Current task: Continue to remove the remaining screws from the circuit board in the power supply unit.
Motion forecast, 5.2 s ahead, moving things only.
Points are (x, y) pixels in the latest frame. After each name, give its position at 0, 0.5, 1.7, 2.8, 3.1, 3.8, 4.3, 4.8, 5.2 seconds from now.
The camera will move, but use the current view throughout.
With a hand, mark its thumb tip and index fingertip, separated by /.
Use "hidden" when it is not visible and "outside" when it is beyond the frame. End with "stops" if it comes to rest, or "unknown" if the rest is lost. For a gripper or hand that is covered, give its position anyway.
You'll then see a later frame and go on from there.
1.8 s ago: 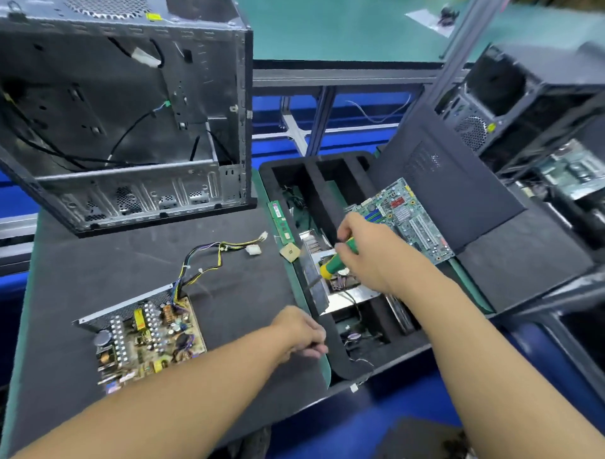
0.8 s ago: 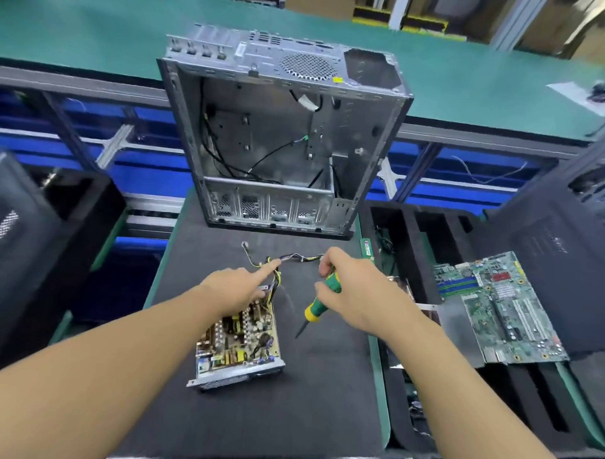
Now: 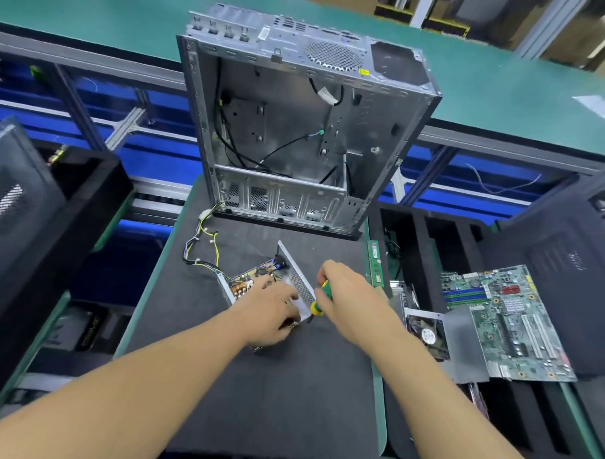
green and yellow screwdriver: (319, 305) (319, 301) (316, 300) (307, 302) (308, 301) (308, 302) (305, 306) (291, 320) (293, 320)
open power supply unit with circuit board: (265, 289) (269, 288) (268, 294) (266, 297) (265, 296) (260, 289) (262, 293) (256, 300) (256, 300)
left hand: (294, 322)/(301, 312) (308, 311)/(294, 313) (297, 299)/(298, 308) (284, 285)/(272, 267) (291, 295)/(281, 273) (287, 296)/(276, 286) (288, 300)/(279, 287) (285, 309)/(285, 290) (285, 306)/(285, 286)
right hand: (315, 285)/(322, 283) (319, 285)/(323, 283) (316, 283)/(323, 281) (303, 298)/(309, 289) (309, 287)/(317, 282) (304, 282)/(326, 287) (306, 285)/(326, 288) (293, 300)/(306, 300) (292, 294)/(308, 295)

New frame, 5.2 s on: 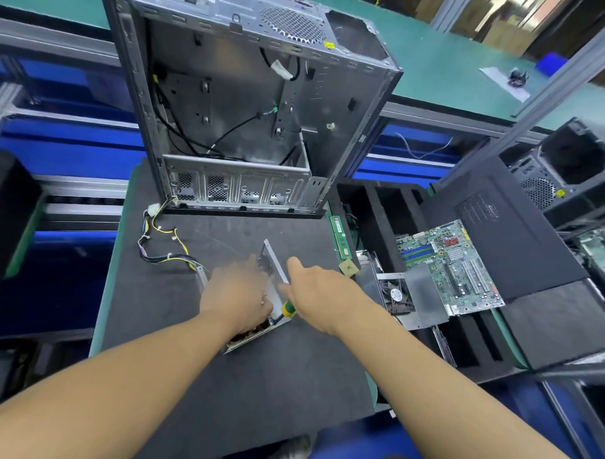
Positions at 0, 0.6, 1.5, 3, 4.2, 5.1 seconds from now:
right hand: (282, 284)/(300, 282) (296, 301)/(290, 285) (288, 305)/(287, 288) (286, 290)/(288, 284) (288, 282)/(298, 280) (285, 283)/(298, 280)

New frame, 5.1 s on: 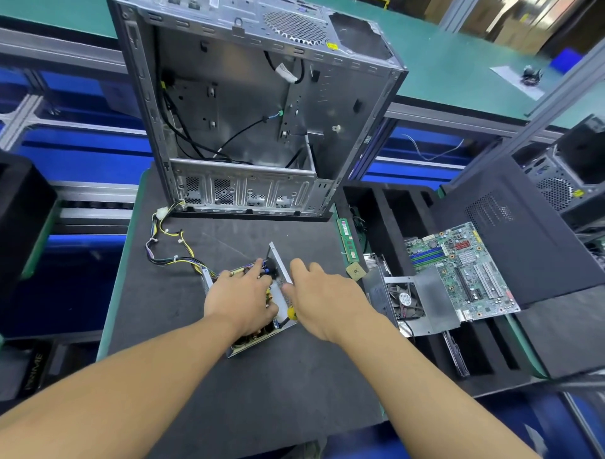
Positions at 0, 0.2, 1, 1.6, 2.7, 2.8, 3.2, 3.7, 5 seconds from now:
green and yellow screwdriver: (292, 312) (291, 309) (299, 314) (321, 321) (328, 324) (328, 322) (362, 299) (446, 324) (249, 334)
left hand: (273, 298)/(268, 281) (274, 298)/(268, 280) (270, 302)/(274, 289) (280, 329)/(280, 320) (291, 324)/(285, 318) (295, 326)/(286, 320) (319, 360)/(304, 368) (400, 360)/(408, 362) (241, 324)/(252, 290)
right hand: (289, 286)/(303, 282) (295, 306)/(291, 284) (302, 290)/(309, 288) (324, 293)/(330, 298) (332, 297)/(339, 301) (332, 295)/(339, 299) (371, 270)/(375, 274) (462, 296)/(464, 303) (248, 315)/(255, 311)

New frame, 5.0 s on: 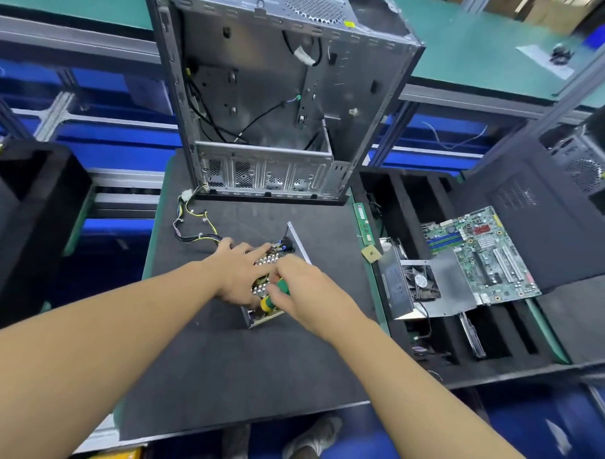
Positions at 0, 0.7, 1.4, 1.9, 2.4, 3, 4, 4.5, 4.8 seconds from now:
green and yellow screwdriver: (269, 301) (262, 311) (269, 309) (261, 316) (262, 312) (261, 310) (256, 323) (257, 315) (260, 311)
left hand: (261, 298)/(271, 268) (259, 293)/(274, 268) (260, 300)/(272, 271) (263, 296)/(280, 262) (259, 298)/(277, 268) (257, 295)/(261, 271) (250, 296)/(262, 271) (254, 293)/(263, 263) (264, 281)/(275, 234)
right hand: (269, 284)/(275, 281) (261, 292)/(267, 284) (268, 294)/(273, 286) (259, 301)/(267, 294) (267, 307)/(267, 282) (268, 298)/(263, 281) (251, 308)/(255, 294) (268, 304)/(260, 290) (262, 278)/(277, 239)

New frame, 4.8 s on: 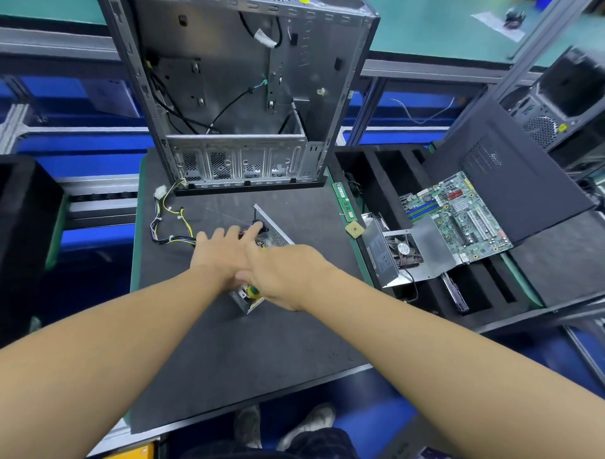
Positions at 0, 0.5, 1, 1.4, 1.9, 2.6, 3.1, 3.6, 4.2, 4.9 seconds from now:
green and yellow screwdriver: (251, 291) (252, 291) (251, 288) (252, 288) (252, 283) (255, 286) (256, 283) (258, 280) (252, 292) (261, 286)
left hand: (253, 266)/(259, 220) (265, 269)/(275, 243) (261, 267)/(273, 247) (258, 264)/(265, 252) (259, 258)/(266, 251) (256, 264)/(264, 248) (256, 261)/(264, 248) (259, 259)/(265, 252) stops
right hand: (250, 259)/(260, 221) (254, 269)/(255, 246) (261, 289)/(246, 273) (255, 285)/(251, 266) (254, 282)/(255, 264) (262, 280)/(254, 260) (266, 283)/(254, 268) (247, 287)/(257, 268) (239, 271)/(267, 251) (281, 289)/(263, 271)

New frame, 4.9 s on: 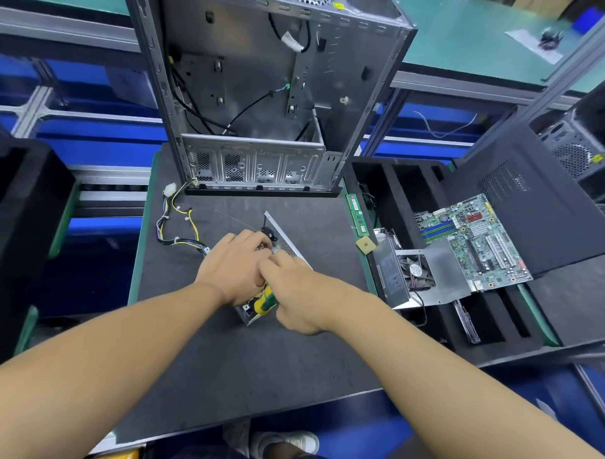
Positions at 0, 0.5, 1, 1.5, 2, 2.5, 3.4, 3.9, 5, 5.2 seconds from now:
green and yellow screwdriver: (265, 302) (265, 296) (284, 299) (345, 254) (433, 269) (491, 284) (312, 231) (299, 268) (308, 277) (314, 277)
open power supply unit with circuit board: (257, 268) (257, 268) (254, 270) (255, 270) (257, 271) (257, 271) (262, 271) (256, 284) (249, 308) (249, 301)
left hand: (266, 270)/(269, 264) (263, 273)/(268, 265) (263, 266)/(269, 266) (306, 290)/(315, 267) (351, 308)/(355, 316) (426, 317)/(430, 319) (273, 285)/(241, 251) (260, 290)/(250, 253) (271, 354)/(269, 260) (255, 339)/(284, 260)
right hand: (286, 307)/(268, 286) (258, 303)/(266, 279) (284, 279)/(293, 277) (360, 225)/(367, 231) (453, 243)/(463, 256) (520, 266)/(528, 277) (310, 238)/(318, 229) (288, 293)/(297, 265) (306, 289)/(309, 291) (310, 290)/(311, 290)

